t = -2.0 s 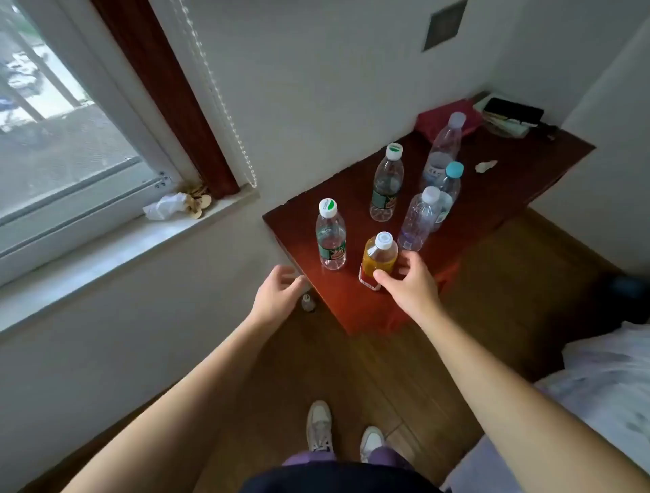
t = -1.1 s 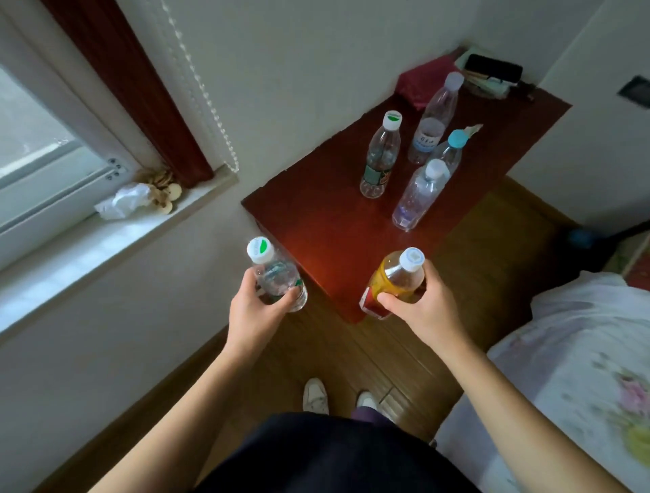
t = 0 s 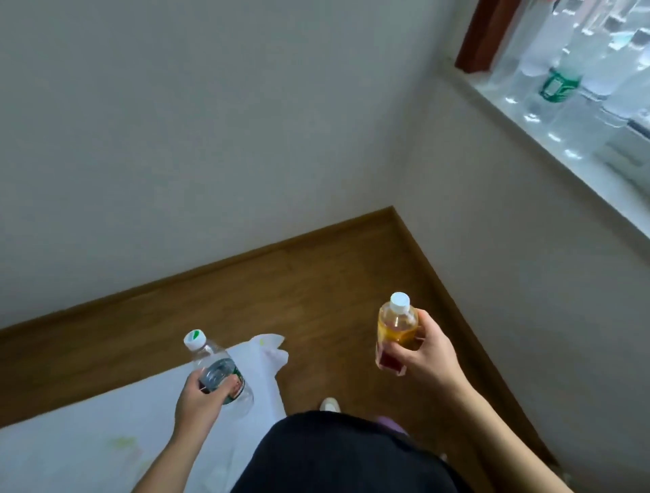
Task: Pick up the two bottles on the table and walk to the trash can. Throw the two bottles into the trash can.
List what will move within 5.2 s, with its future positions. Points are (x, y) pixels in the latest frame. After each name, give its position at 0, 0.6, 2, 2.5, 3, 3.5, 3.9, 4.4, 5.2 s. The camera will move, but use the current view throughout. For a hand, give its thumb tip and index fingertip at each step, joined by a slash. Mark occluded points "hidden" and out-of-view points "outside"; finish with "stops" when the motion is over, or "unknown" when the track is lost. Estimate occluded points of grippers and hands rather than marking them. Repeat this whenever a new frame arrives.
amber tea bottle with white cap: (396, 333) (296, 232) (2, 258) outside outside outside outside outside outside
green-label water bottle with white and green cap: (218, 371) (154, 287) outside outside outside outside outside outside outside
left hand: (236, 376)/(218, 370) (175, 286)/(160, 292) outside outside outside outside outside outside outside
right hand: (381, 345)/(396, 315) (261, 218)/(271, 201) outside outside outside outside outside outside outside

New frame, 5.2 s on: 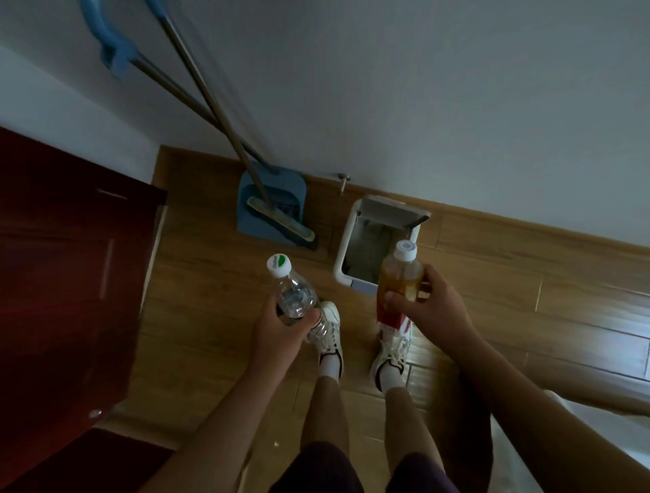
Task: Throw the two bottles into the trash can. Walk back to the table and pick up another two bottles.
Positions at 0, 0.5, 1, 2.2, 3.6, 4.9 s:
amber tea bottle with white cap: (399, 285) (372, 252) (365, 241) (365, 241) hidden hidden
green-label water bottle with white and green cap: (298, 299) (305, 269) (317, 264) hidden hidden hidden
left hand: (319, 313)/(297, 289) (321, 282)/(307, 267) (333, 277)/(317, 258) (370, 256)/(368, 256) (576, 319)/(575, 336) outside
right hand: (386, 296)/(403, 274) (354, 257)/(373, 239) (382, 274)/(386, 267) (424, 290)/(427, 287) outside outside

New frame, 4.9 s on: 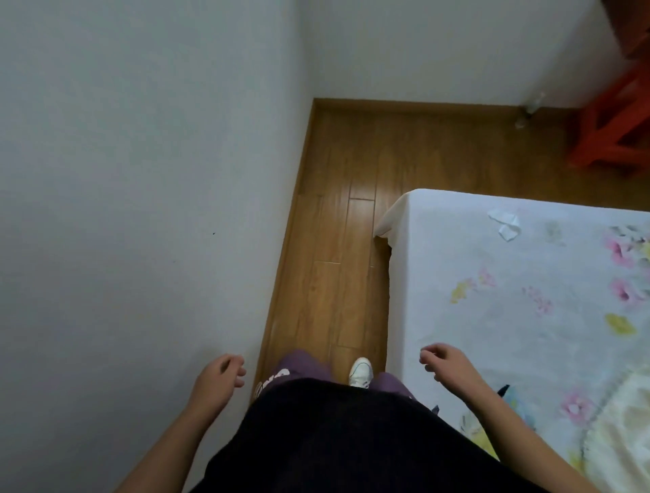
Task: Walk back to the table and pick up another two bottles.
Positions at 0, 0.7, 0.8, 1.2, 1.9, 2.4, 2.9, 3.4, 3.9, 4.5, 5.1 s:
left hand: (238, 362)/(245, 371) (295, 160)/(298, 171) (309, 132)/(312, 143) (325, 96)/(328, 104) (409, 15)/(407, 22) (506, 2)/(500, 6) (594, 13)/(587, 17) outside outside outside outside
right hand: (421, 356)/(419, 357) (431, 201)/(428, 204) (437, 190)/(433, 194) (434, 97)/(432, 101) (486, 58)/(483, 59) (548, 73)/(544, 75) outside outside outside outside outside

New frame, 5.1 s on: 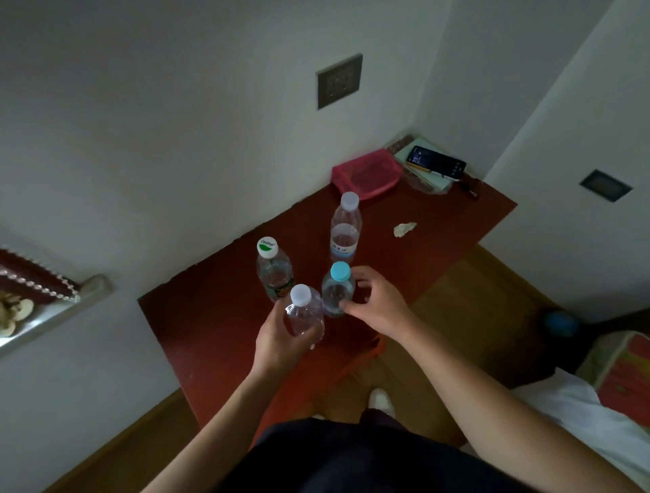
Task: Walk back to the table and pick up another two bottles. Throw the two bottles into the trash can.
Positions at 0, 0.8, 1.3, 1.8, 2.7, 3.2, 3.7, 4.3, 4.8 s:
clear bottle with plain white cap: (304, 314) outside outside outside outside hidden hidden hidden hidden
clear bottle with turquoise cap: (337, 290) (272, 373) outside outside outside hidden hidden hidden hidden
left hand: (322, 329)/(303, 305) outside outside outside outside unknown
right hand: (339, 304)/(348, 272) (276, 399)/(262, 358) outside outside outside unknown

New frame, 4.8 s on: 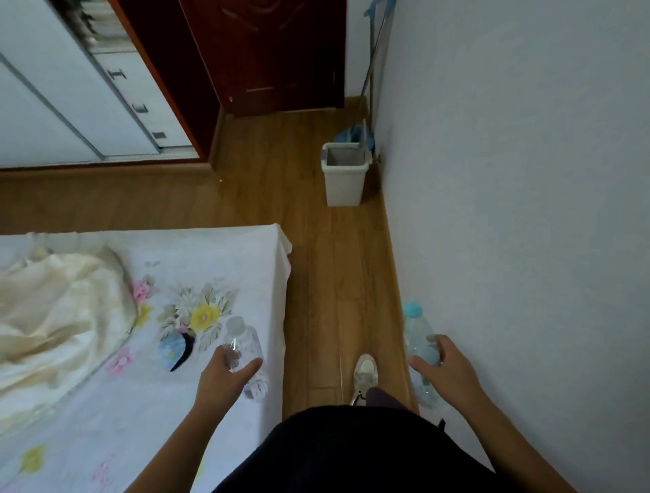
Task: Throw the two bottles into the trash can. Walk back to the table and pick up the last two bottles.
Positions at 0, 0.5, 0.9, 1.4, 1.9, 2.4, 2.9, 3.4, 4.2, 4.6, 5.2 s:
clear bottle with plain white cap: (246, 357) (233, 284) (240, 188) (250, 134) (282, 106) (308, 137) (305, 158) (309, 158) (350, 162) stops
clear bottle with turquoise cap: (422, 352) (354, 198) (361, 158) (350, 101) (341, 79) (339, 136) (335, 156) (339, 150) hidden hidden hidden
left hand: (262, 360)/(240, 353) (246, 268)/(229, 276) (246, 169)/(236, 170) (260, 113)/(250, 115) (290, 84)/(283, 86) (313, 121)/(310, 120) (311, 142)/(308, 145) (316, 143)/(313, 143) (334, 150)/(330, 154) (304, 121)/(305, 121) (295, 77)/(295, 84)
right hand: (408, 358)/(424, 343) (344, 201)/(355, 196) (353, 163)/(364, 162) (342, 106)/(352, 106) (333, 80)/(346, 87) (336, 133)/(344, 142) (330, 155)/(341, 162) (343, 155)/(346, 158) (350, 167)/(351, 170) (354, 145)/(354, 149) (341, 111)/(345, 117)

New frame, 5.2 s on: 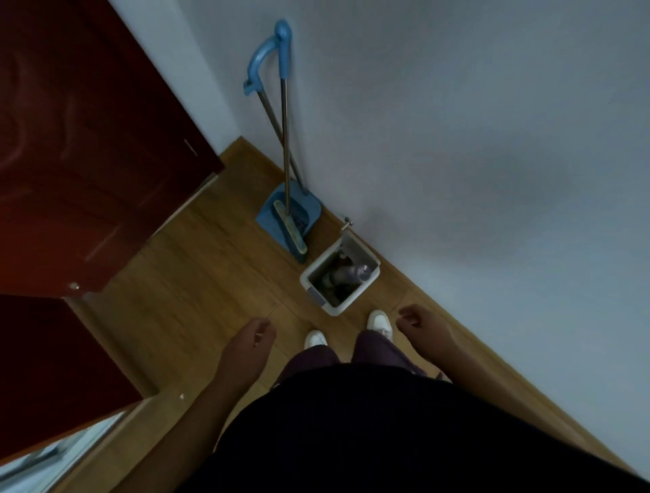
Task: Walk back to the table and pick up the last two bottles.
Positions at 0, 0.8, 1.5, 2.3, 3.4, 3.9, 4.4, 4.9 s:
left hand: (273, 325)/(275, 325) (333, 339)/(331, 351) (503, 317)/(489, 325) outside outside outside outside unknown
right hand: (398, 320)/(399, 314) (489, 454)/(486, 450) outside outside outside outside outside unknown

